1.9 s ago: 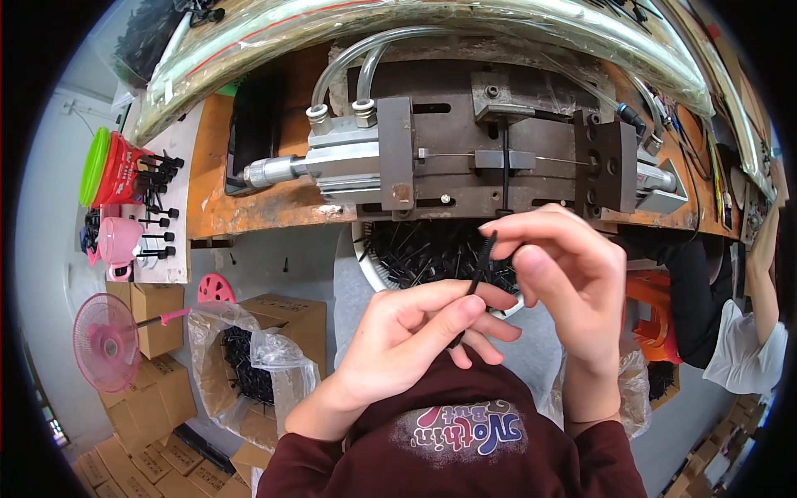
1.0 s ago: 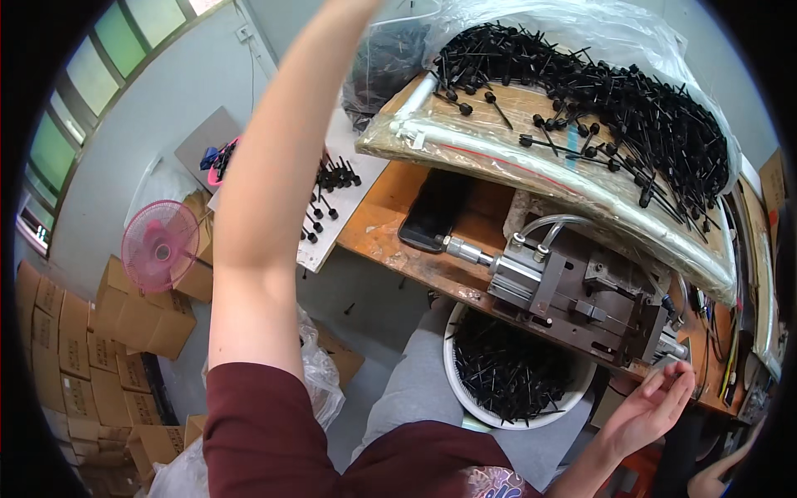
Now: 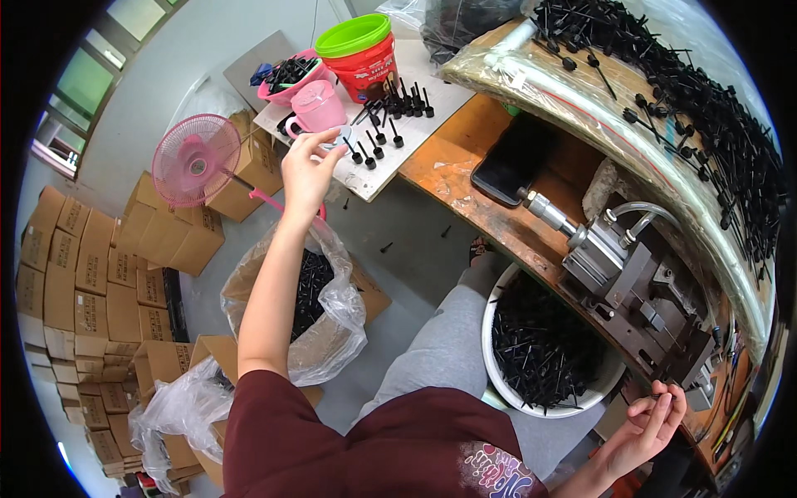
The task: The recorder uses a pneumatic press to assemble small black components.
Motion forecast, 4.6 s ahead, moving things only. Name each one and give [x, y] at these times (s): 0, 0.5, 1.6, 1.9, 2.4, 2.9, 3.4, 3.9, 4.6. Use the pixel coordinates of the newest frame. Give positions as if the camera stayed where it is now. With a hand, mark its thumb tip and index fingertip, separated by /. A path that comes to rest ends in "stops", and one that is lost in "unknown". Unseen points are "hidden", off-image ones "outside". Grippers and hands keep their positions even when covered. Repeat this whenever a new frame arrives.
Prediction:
black mascara wand: hidden [346, 159] [613, 399] [612, 401] [622, 388] [645, 314] [647, 311] [633, 341] hidden
bunch of black mascara wands: hidden hidden hidden hidden hidden [732, 218] [732, 218] [717, 193] [726, 216]
left hand: [343, 148]/[337, 132] [339, 136]/[352, 129] [556, 428]/[581, 415] [556, 430]/[581, 416] [564, 422]/[588, 409] [612, 366]/[628, 350] [615, 360]/[629, 346] [593, 396]/[607, 381] [551, 440]/[586, 413]
right hand: [667, 400]/[673, 383] [659, 399]/[663, 385] [646, 379]/[635, 376] [640, 385]/[632, 378] [624, 386]/[618, 382] [652, 392]/[654, 383] [738, 230]/[743, 183] [722, 216]/[719, 177] [731, 237]/[730, 207]

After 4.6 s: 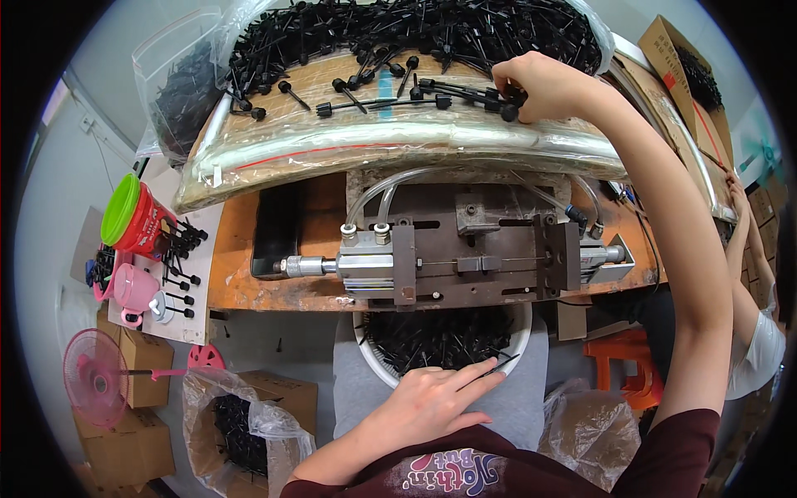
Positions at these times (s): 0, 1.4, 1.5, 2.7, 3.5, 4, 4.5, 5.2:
bunch of black mascara wands: [508, 100] [525, 78] [532, 74] [580, 305] [585, 324] [608, 324] [560, 353] [586, 351]
black mascara wand: hidden hidden hidden [556, 280] [513, 343] [480, 260] [478, 274] hidden
black mascara wand: hidden hidden hidden hidden hidden hidden [523, 357] [478, 258]
left hand: [488, 419]/[499, 377] [494, 386]/[502, 339] [493, 295]/[480, 223] [478, 321]/[482, 302] [487, 383]/[501, 350] [480, 322]/[482, 301] [515, 382]/[522, 339] [480, 322]/[479, 301]
right hand: [530, 112]/[509, 88] [513, 94]/[519, 90] [519, 92]/[524, 90] [559, 336]/[555, 311] [577, 348]/[562, 330] [577, 324]/[593, 305] [538, 338]/[537, 330] [541, 345]/[559, 317]

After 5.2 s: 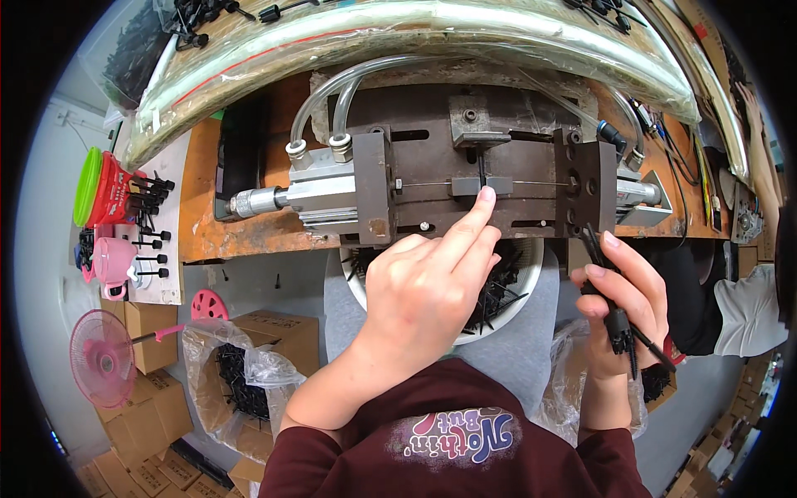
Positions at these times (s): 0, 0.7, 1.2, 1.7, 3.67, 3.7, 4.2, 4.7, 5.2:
bunch of black mascara wands: [616, 317] [557, 334] [617, 306] [571, 272] hidden hidden hidden hidden hidden
black mascara wand: hidden [535, 304] [483, 181] [482, 206] hidden hidden hidden hidden hidden
black mascara wand: hidden hidden hidden hidden [578, 279] [576, 280] [519, 276] [482, 177] [498, 219]
left hand: [485, 261]/[484, 236] [516, 340]/[531, 304] [481, 261]/[484, 237] [521, 331]/[533, 303] [483, 262]/[484, 236] [483, 263]/[484, 236] [498, 316]/[518, 287] [485, 264]/[487, 238] [495, 318]/[498, 288]
right hand: [561, 301]/[587, 268] [535, 260]/[547, 244] [629, 282]/[592, 297] [538, 254]/[536, 288] [563, 282]/[562, 273] [561, 282]/[561, 274] [550, 266]/[541, 259] [566, 273]/[562, 263] outside

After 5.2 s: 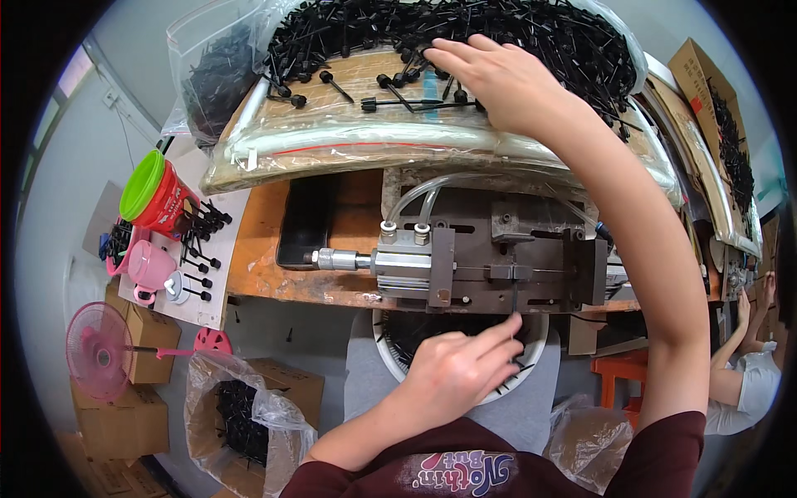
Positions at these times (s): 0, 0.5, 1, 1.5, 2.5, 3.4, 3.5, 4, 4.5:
bunch of black mascara wands: [448, 85] [427, 98] [552, 69] [592, 103] [530, 390] [592, 331] [590, 329] hidden hidden
black mascara wand: hidden hidden hidden hidden [509, 305] [513, 266] [511, 269] hidden hidden
black mascara wand: hidden hidden hidden hidden hidden hidden hidden [486, 321] [267, 372]
left hand: [509, 372]/[513, 347] [499, 421]/[518, 376] [501, 421]/[519, 382] [507, 414]/[524, 376] [528, 358]/[525, 313] [508, 331]/[509, 308] [521, 341]/[521, 307] [486, 335]/[483, 321] [255, 369]/[221, 348]
right hand: [486, 88]/[434, 53] [456, 98]/[440, 83] [530, 75]/[531, 72] [571, 96]/[563, 96] [529, 351]/[530, 326] [593, 334]/[573, 313] [589, 333]/[568, 312] [546, 320]/[524, 311] [519, 307]/[462, 342]

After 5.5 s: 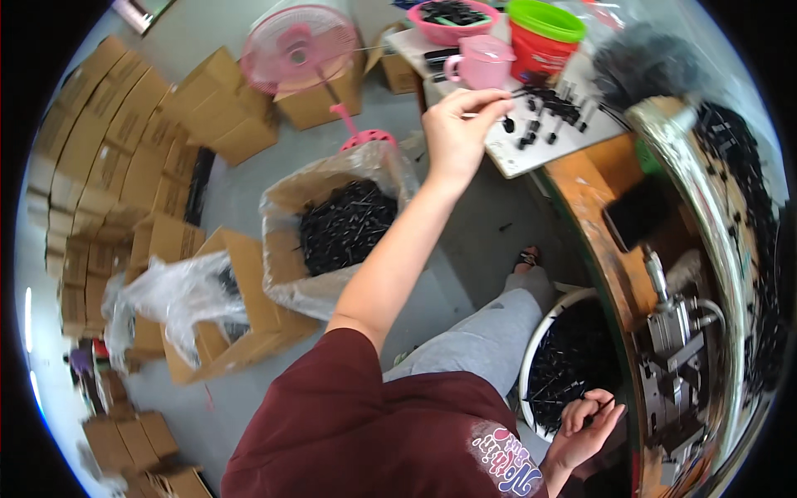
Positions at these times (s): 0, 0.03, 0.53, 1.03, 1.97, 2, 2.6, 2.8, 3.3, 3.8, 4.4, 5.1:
black mascara wand: [598, 411] [596, 413] [590, 419] [644, 409] [631, 437] [631, 439] [633, 370] [625, 339] [588, 156] [613, 169] stops
bunch of black mascara wands: hidden hidden hidden hidden hidden hidden hidden hidden hidden [759, 358] [745, 348] [707, 418]
left hand: [507, 108]/[505, 99] [512, 105]/[510, 96] [517, 105]/[515, 97] [614, 391]/[640, 384] [590, 447]/[614, 446] [589, 447]/[612, 447] [607, 391]/[630, 378] [608, 360]/[640, 317] [579, 163]/[578, 153] [601, 158]/[596, 134] [647, 350]/[686, 330] [644, 431]/[671, 421]
right hand: [625, 405]/[591, 398] [622, 406]/[589, 399] [615, 418]/[582, 407] [642, 415]/[628, 404] [652, 438]/[648, 423] [652, 437]/[647, 424] [762, 371]/[768, 347] unknown

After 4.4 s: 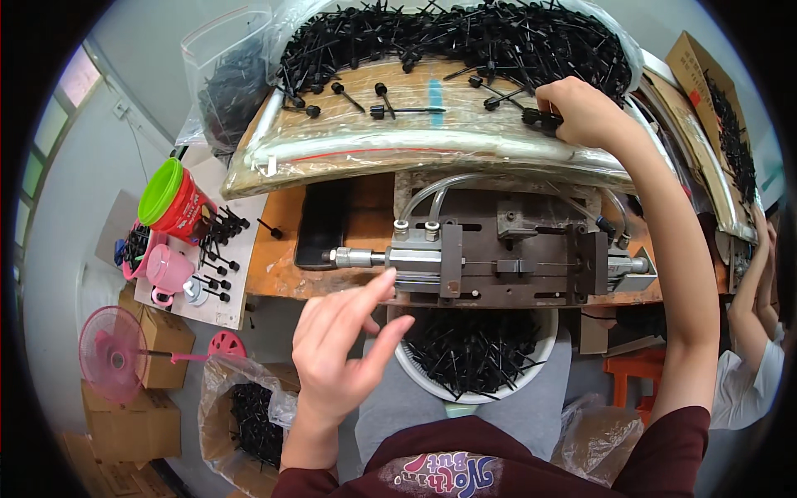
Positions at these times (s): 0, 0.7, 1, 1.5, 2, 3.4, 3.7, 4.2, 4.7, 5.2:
bunch of black mascara wands: [540, 120] [562, 247] [627, 303] [613, 300] [582, 288] hidden hidden hidden hidden hidden
black mascara wand: hidden [531, 295] [518, 273] [518, 259] [522, 288] hidden hidden hidden hidden hidden
black mascara wand: hidden hidden hidden [595, 319] [549, 332] [515, 265] [517, 259] hidden hidden hidden
black mascara wand: hidden hidden hidden hidden hidden [610, 310] [580, 311] [523, 297] [512, 302] [511, 356]
left hand: [400, 322]/[388, 276] [515, 346]/[523, 309] [515, 333]/[518, 313] [513, 321]/[514, 302] [534, 380]/[546, 344] [514, 325]/[517, 306] [511, 321]/[514, 302] [500, 381]/[501, 360] [488, 328]/[491, 311] [511, 364]/[516, 347]
right hand: [569, 124]/[551, 104] [558, 292]/[555, 268] [598, 287]/[611, 274] [591, 307]/[597, 309] [575, 322]/[570, 300] [656, 315]/[603, 279] [559, 361]/[584, 330] [526, 331]/[532, 317] [510, 354]/[521, 335] [524, 401]/[533, 364]

